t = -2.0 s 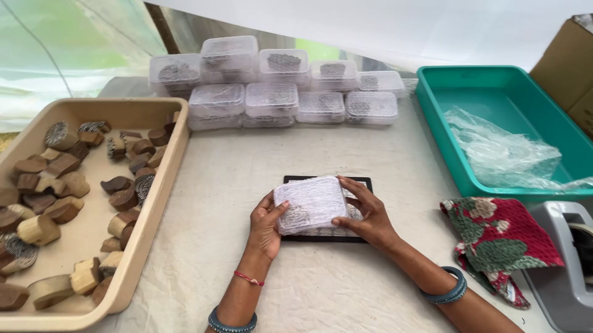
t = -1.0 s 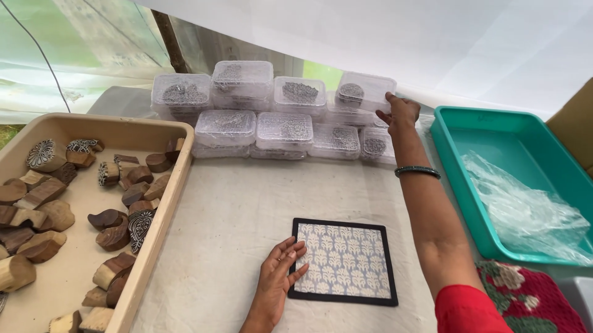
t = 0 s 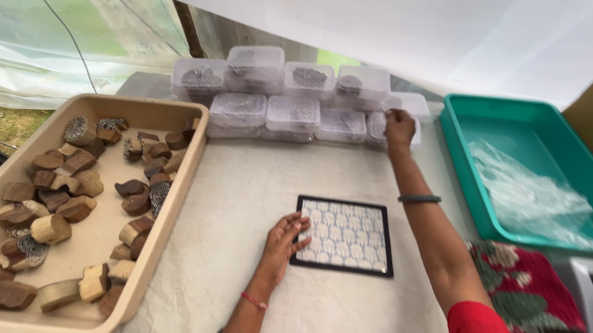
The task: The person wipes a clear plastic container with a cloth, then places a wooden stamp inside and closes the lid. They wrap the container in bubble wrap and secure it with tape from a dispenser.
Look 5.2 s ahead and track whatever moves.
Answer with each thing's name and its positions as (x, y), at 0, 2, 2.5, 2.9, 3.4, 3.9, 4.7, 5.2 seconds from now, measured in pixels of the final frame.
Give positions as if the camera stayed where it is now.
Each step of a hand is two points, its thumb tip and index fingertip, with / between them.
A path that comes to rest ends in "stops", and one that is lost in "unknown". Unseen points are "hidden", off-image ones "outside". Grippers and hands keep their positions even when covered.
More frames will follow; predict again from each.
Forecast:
empty clear hinged plastic container: hidden outside (328, 240) (342, 234) (323, 248) (342, 227) (335, 245) (337, 230)
red and green floral cloth: (524, 289) (524, 289) (524, 289) (524, 289) (524, 289) (428, 258) (350, 225) (353, 218)
left hand: (297, 225)/(301, 215) outside (283, 235)/(298, 226) (358, 255)/(315, 201) (297, 229)/(331, 216) (313, 206)/(345, 199) (322, 218)/(346, 215) (304, 210)/(332, 197)
right hand: (389, 110)/(387, 113) (353, 236)/(355, 226) (346, 269)/(342, 219) (340, 266)/(345, 218) (506, 311)/(527, 253) (445, 266)/(435, 245) (352, 210)/(350, 188) (366, 197)/(357, 202)

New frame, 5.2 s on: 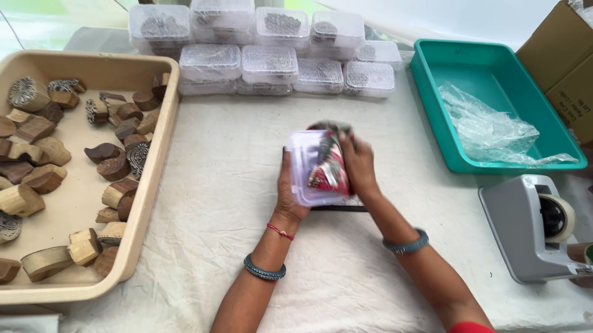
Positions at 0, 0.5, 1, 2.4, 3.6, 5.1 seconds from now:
empty clear hinged plastic container: (317, 168) (319, 166) (308, 175) (309, 150) (341, 161) (293, 143)
red and green floral cloth: (330, 162) (341, 203) (337, 180) (340, 171) (346, 193) (334, 155)
left hand: (285, 152)/(310, 140) (279, 151)/(305, 138) (295, 155)/(295, 146) (284, 154)/(281, 151) (339, 187)/(322, 156) (277, 149)/(293, 140)
right hand: (341, 137)/(333, 144) (345, 173)/(339, 168) (334, 141)/(324, 146) (356, 158)/(359, 142) (361, 167)/(343, 155) (325, 167)/(318, 142)

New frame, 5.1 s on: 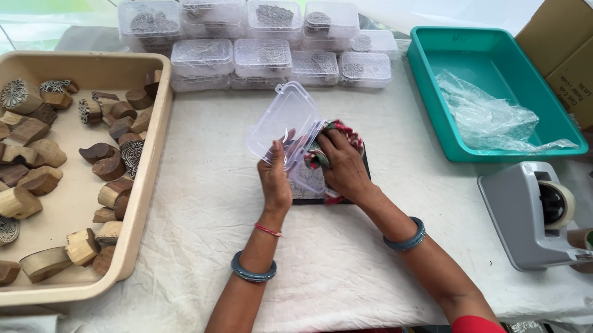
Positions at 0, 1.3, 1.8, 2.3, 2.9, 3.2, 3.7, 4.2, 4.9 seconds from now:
empty clear hinged plastic container: (292, 137) (309, 152) (327, 172) (329, 186) (323, 190) (307, 173) (309, 174) (302, 167) (286, 139)
red and green floral cloth: (334, 148) (340, 170) (373, 162) (331, 146) (324, 153) (318, 156) (327, 156) (331, 166) (315, 165)
left hand: (276, 143)/(292, 134) (286, 145)/(307, 148) (289, 148)/(313, 137) (300, 154)/(307, 175) (294, 151)/(310, 167) (270, 144)/(299, 148) (281, 146)/(304, 148) (263, 143)/(290, 151) (244, 145)/(278, 151)
right hand: (326, 161)/(318, 135) (336, 205)/(329, 189) (372, 152)/(377, 139) (330, 150)/(328, 133) (317, 159)/(310, 142) (316, 175)/(309, 162) (327, 172)/(328, 153) (344, 184)/(335, 163) (315, 204)/(295, 185)

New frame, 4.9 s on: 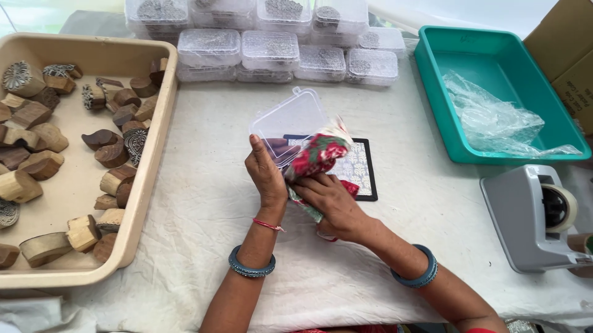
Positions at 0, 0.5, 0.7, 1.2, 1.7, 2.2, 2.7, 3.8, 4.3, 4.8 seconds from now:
empty clear hinged plastic container: (292, 134) (290, 139) (290, 135) (280, 128) (276, 139) (313, 159) (319, 164) (297, 128) (281, 125) (311, 134)
red and green floral cloth: (320, 162) (330, 163) (323, 182) (307, 183) (389, 149) (344, 170) (340, 183) (367, 147) (313, 182) (397, 174)
left hand: (250, 139)/(283, 146) (253, 146)/(286, 148) (247, 147)/(280, 149) (227, 138)/(264, 141) (214, 139)/(248, 139) (259, 137)/(287, 148) (268, 137)/(288, 143) (273, 135)/(299, 126) (274, 145)/(306, 140) (296, 137)/(307, 138)
right hand: (318, 201)/(299, 181) (325, 187)/(325, 167) (313, 192)/(309, 177) (302, 222)/(296, 199) (391, 150)/(396, 140) (355, 149)/(327, 148) (337, 151)/(314, 160) (342, 158)/(359, 144) (309, 201)/(306, 190) (415, 174)/(414, 156)

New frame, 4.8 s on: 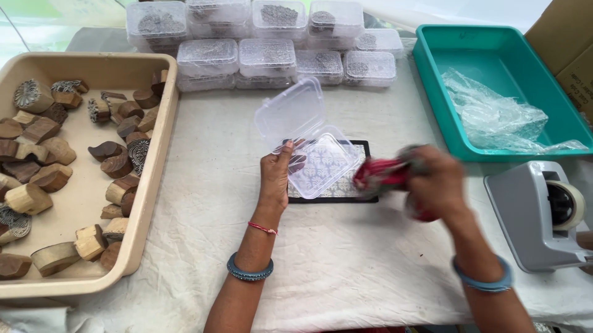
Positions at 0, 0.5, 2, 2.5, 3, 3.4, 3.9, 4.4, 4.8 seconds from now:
empty clear hinged plastic container: (306, 139) (323, 151) (324, 140) (325, 141) (323, 142) (327, 148) (323, 145) (329, 140) (327, 139)
red and green floral cloth: (394, 176) (429, 172) stops
left hand: (291, 143)/(302, 143) (310, 137)/(295, 129) unknown
right hand: (410, 176)/(408, 157) (358, 181)/(359, 159) (340, 177)/(350, 173) (343, 177)/(352, 172) (342, 179)/(350, 173) (345, 181)/(351, 172) (347, 179)/(353, 174) (346, 179)/(353, 173) (341, 187)/(346, 167)

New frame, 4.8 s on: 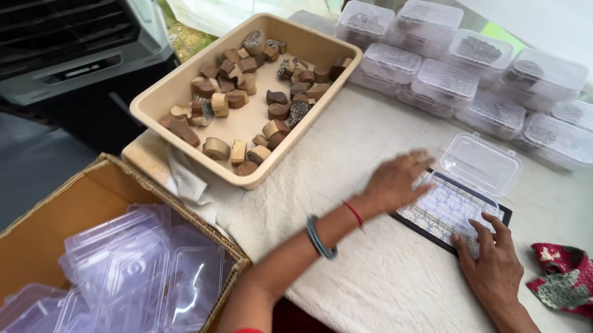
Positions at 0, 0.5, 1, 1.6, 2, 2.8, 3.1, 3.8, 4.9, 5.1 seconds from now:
red and green floral cloth: (563, 276) (563, 276) (563, 276) (563, 276) (563, 276) (497, 272) (520, 271) (523, 304) (509, 292) (542, 287)
carved wooden stamp: (226, 85) (226, 84) (225, 84) (397, 129) (473, 195) (494, 264) (508, 267) (545, 271) (520, 257) (519, 244)
left hand: (432, 186)/(430, 155) (237, 97)/(238, 94) (237, 103)/(237, 97) (383, 110)/(404, 119) (456, 176)/(480, 187) (492, 248)/(511, 256) (499, 247)/(525, 260) (530, 289)/(546, 246) (514, 265)/(514, 252) (509, 248)/(506, 230)
right hand: (454, 239)/(471, 225) (456, 245)/(471, 225) (453, 244)/(465, 234) (457, 237)/(461, 227) (469, 245)/(487, 226) (494, 283)/(518, 275) (529, 267)/(543, 264) (580, 266)/(567, 260) (506, 288)/(538, 282) (564, 287)/outside

